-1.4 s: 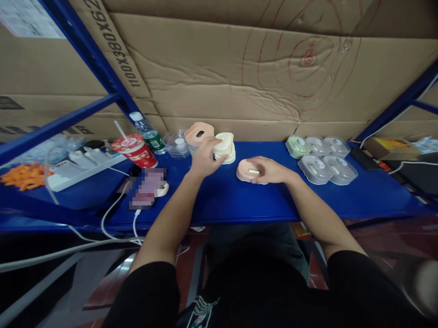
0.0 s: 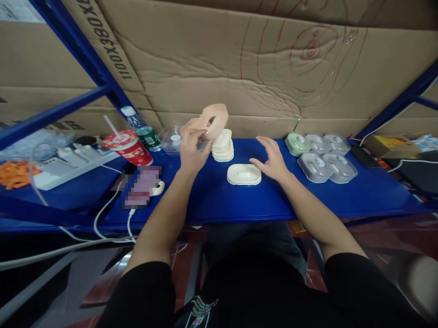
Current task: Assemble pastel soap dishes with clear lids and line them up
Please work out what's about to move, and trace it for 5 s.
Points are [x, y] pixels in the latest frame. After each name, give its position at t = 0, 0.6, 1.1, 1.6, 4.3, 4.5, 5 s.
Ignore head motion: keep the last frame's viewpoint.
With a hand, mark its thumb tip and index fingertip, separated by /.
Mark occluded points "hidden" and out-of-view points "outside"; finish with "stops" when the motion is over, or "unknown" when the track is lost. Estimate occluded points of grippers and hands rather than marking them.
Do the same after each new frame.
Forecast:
pink soap dish shell: [213, 120] [197, 125] [204, 125] stops
cream soap dish tray: [244, 174] [242, 174] [249, 159] [253, 157] [221, 137] stops
green soap dish shell: [298, 145] [298, 145] [298, 145] [298, 145] [261, 153] [261, 152] [246, 163]
clear plastic lid: [298, 140] [298, 140] [298, 140] [298, 140] hidden [175, 139] [175, 139]
left hand: [211, 142]/[206, 133] [198, 139]/[191, 126] [228, 164]/[239, 163] [234, 166]/[239, 163] unknown
right hand: [249, 162]/[253, 137] [246, 190]/[239, 166] [247, 173]/[246, 151] [253, 162]/[254, 142] [258, 165]/[262, 147] [259, 161]/[261, 142] [249, 171]/[243, 152]

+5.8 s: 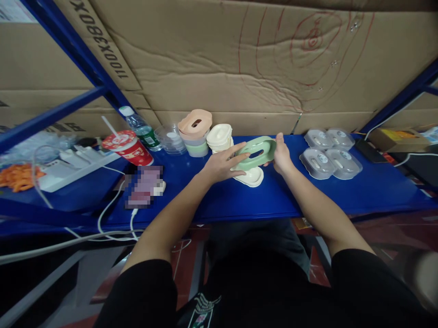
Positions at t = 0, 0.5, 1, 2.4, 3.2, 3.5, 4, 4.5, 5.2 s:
green soap dish shell: [254, 153] [191, 115] [197, 118] stops
cream soap dish tray: [249, 176] [249, 176] [246, 172] [221, 131] stops
gray soap dish shell: [318, 165] [318, 165] [318, 165] [318, 165] [268, 156] [252, 163] [261, 161] [258, 160] [248, 158]
clear plastic lid: [318, 160] [318, 160] [318, 160] [318, 160] [268, 152] [250, 158] [144, 110] [156, 121] [171, 136]
left hand: [246, 171]/[246, 155] [194, 131]/[171, 121] [199, 134]/[174, 115] [215, 145]/[211, 133] [231, 156]/[231, 146] [237, 161]/[237, 149] [144, 126]/[149, 116] unknown
right hand: [279, 134]/[254, 140] [251, 159]/[250, 152] [255, 169]/[249, 161] [270, 143]/[275, 137] [265, 163]/[268, 144] [250, 171]/[246, 153] [259, 154]/[260, 137] [257, 173]/[255, 152] [255, 169]/[249, 143]

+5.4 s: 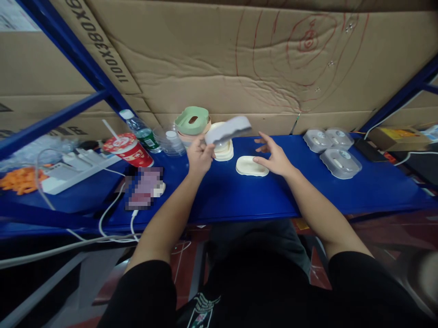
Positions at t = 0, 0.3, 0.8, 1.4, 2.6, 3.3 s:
gray soap dish shell: [228, 130] [195, 116] [191, 115] stops
cream soap dish tray: [252, 166] [252, 166] [251, 166] [250, 163] [220, 129] [218, 131]
left hand: [212, 142]/[210, 138] [179, 121]/[177, 118] [212, 140]/[204, 126] [221, 151]/[221, 142] [221, 141]/[216, 134] [227, 149]/[222, 136]
right hand: [252, 161]/[255, 132] [249, 162]/[249, 141] [250, 170]/[248, 149] [257, 176]/[251, 156] [245, 168]/[243, 151] unknown

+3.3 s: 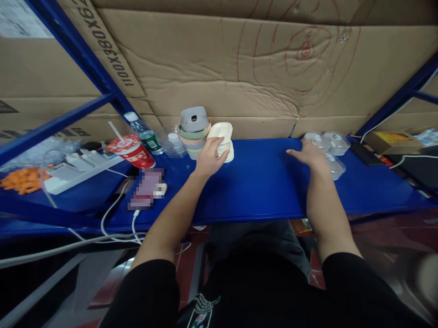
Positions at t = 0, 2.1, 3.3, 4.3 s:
gray soap dish shell: hidden [262, 161] [245, 162] [242, 135]
left hand: [228, 151]/[223, 139] [157, 125]/[170, 131] [230, 164]/[235, 151] [232, 159]/[219, 141]

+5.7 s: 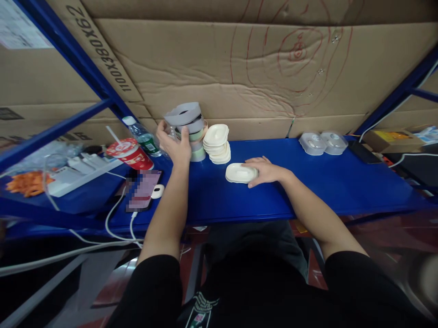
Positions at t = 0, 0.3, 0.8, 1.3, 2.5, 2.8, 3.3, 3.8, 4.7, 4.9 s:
cream soap dish tray: [241, 173] [241, 170] [249, 135] [216, 130] stops
gray soap dish shell: [313, 144] [313, 144] [313, 144] [313, 144] [303, 143] [287, 146] [253, 170] [249, 173] [253, 155] [262, 146]
clear plastic lid: [313, 139] [313, 139] [313, 139] [313, 139] [304, 139] [287, 141] [252, 156] [234, 159] [198, 185] [198, 185]
left hand: [185, 128]/[164, 121] [187, 132]/[166, 121] [193, 136]/[170, 124] [192, 136]/[168, 123] [190, 134]/[162, 123] [197, 138]/[169, 124] [241, 164]/[238, 146] [221, 149]/[222, 145] [240, 174]/[238, 156] [241, 177]/[243, 165]
right hand: [248, 187]/[240, 166] [256, 179]/[251, 172] [248, 146]/[252, 144] [209, 138]/[215, 134] [290, 146]/[302, 140] [277, 150]/[286, 141] [259, 153]/[256, 147] [250, 181]/[244, 153] [254, 165]/[254, 145] [262, 150]/[264, 142]

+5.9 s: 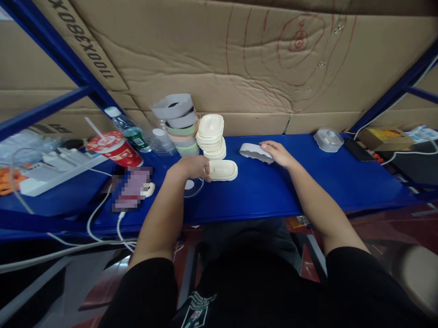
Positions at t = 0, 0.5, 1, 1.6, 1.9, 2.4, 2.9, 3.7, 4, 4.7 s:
gray soap dish shell: [257, 153] [261, 154] [247, 152] [240, 147] stops
gray soap dish shell: [328, 140] [328, 140] [328, 140] [328, 140] [322, 138] [308, 146] [277, 150] [276, 150] [270, 153] [272, 149]
clear plastic lid: [328, 137] [328, 137] [328, 137] [328, 137] [322, 134] [308, 141] [276, 145] [233, 170] [187, 171] [184, 176]
left hand: [210, 182]/[207, 175] [207, 179]/[204, 167] [214, 177]/[211, 164] [222, 172]/[216, 162] [225, 172]/[219, 163] [227, 170]/[222, 160] [227, 170]/[223, 162] [218, 148]/[220, 152] [184, 157]/[183, 162] [182, 161]/[179, 156]
right hand: [259, 145]/[257, 146] [271, 135]/[258, 151] [256, 151]/[256, 146] [260, 149]/[264, 132] [310, 134]/[326, 127] [300, 139]/[313, 135] [274, 155]/[277, 142] [265, 139]/[244, 150] [260, 148]/[260, 140] [267, 156]/[271, 138]

